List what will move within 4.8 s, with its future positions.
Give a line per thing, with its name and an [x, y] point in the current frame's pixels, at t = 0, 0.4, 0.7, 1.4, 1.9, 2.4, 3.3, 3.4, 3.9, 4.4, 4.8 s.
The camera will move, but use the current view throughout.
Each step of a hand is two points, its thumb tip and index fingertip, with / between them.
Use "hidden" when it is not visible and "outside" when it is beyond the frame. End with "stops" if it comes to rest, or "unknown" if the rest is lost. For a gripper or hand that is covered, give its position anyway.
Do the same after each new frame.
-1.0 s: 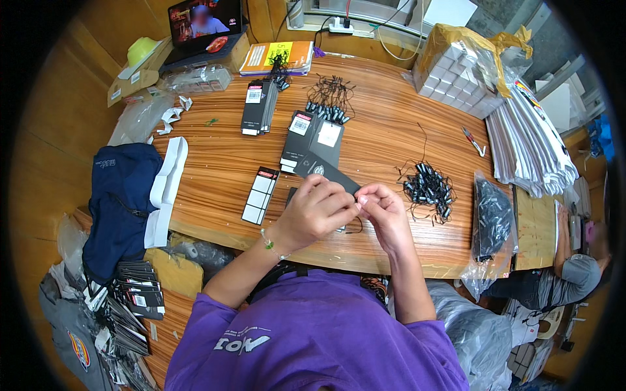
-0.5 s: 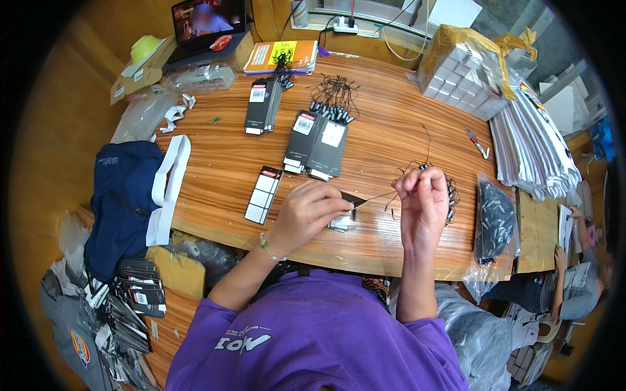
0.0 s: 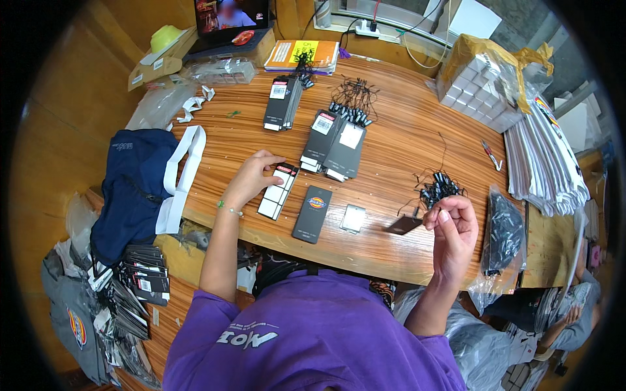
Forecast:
black hang tag with barcode sticker: [403, 225] [378, 235] [363, 234] [359, 237] [367, 237] [377, 215] [368, 225] [364, 225] [355, 220] stops
black tag with white grid and red stripe: [278, 191] [328, 196] [358, 204] [361, 208] [355, 220] [371, 217] [362, 221] [361, 222] [354, 225] [353, 238] [370, 227]
black string with plastic seal: [418, 208] [386, 213] [379, 206] [382, 198] [384, 212] [402, 200] [391, 201] [390, 203] [366, 200] [370, 205] [366, 208]
left hand: [279, 182]/[284, 161] [322, 185]/[320, 173] [365, 202]/[365, 194] [370, 213]/[373, 202] [361, 218]/[365, 210] [379, 238]/[376, 216] [377, 219]/[373, 203] [373, 216]/[369, 203] [366, 206]/[360, 198] [368, 210]/[363, 206] [366, 209]/[361, 214]
right hand: [443, 212]/[444, 201] [391, 214]/[393, 207] [384, 204]/[389, 203] [386, 198]/[386, 192] [426, 196]/[417, 200] [443, 190]/[435, 187] [455, 195]/[447, 189] [452, 196]/[443, 190] [378, 213]/[385, 196] [376, 215]/[383, 201] [369, 215]/[379, 199]

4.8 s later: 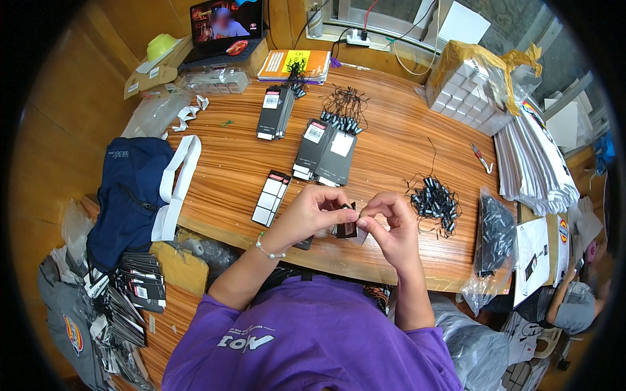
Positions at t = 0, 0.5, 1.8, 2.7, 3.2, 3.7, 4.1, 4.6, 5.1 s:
black hang tag with barcode sticker: [346, 225] [348, 226] [351, 212] [334, 228] [324, 235] [352, 247] [350, 218] [351, 224] [329, 250]
black tag with white grid and red stripe: [360, 232] [350, 229] hidden hidden [300, 243] [317, 243] [321, 246] [327, 250] [333, 255]
black string with plastic seal: [357, 213] [351, 203] [354, 201] [363, 200] [350, 210] [354, 211] [376, 210] [387, 205] [375, 207]
left hand: [357, 215]/[352, 219] [356, 208]/[349, 207] [354, 218]/[350, 193] [350, 219]/[348, 198] [346, 215]/[346, 199] [354, 240]/[354, 216] [369, 231]/[360, 199] [367, 240]/[370, 211] [340, 242]/[368, 229]
right hand: [360, 220]/[369, 204] [353, 214]/[356, 213] [360, 196]/[356, 197] [367, 193]/[369, 188] [356, 212]/[347, 203] [358, 208]/[354, 201] [365, 209]/[364, 200] [374, 205]/[378, 195] [368, 206]/[374, 198]

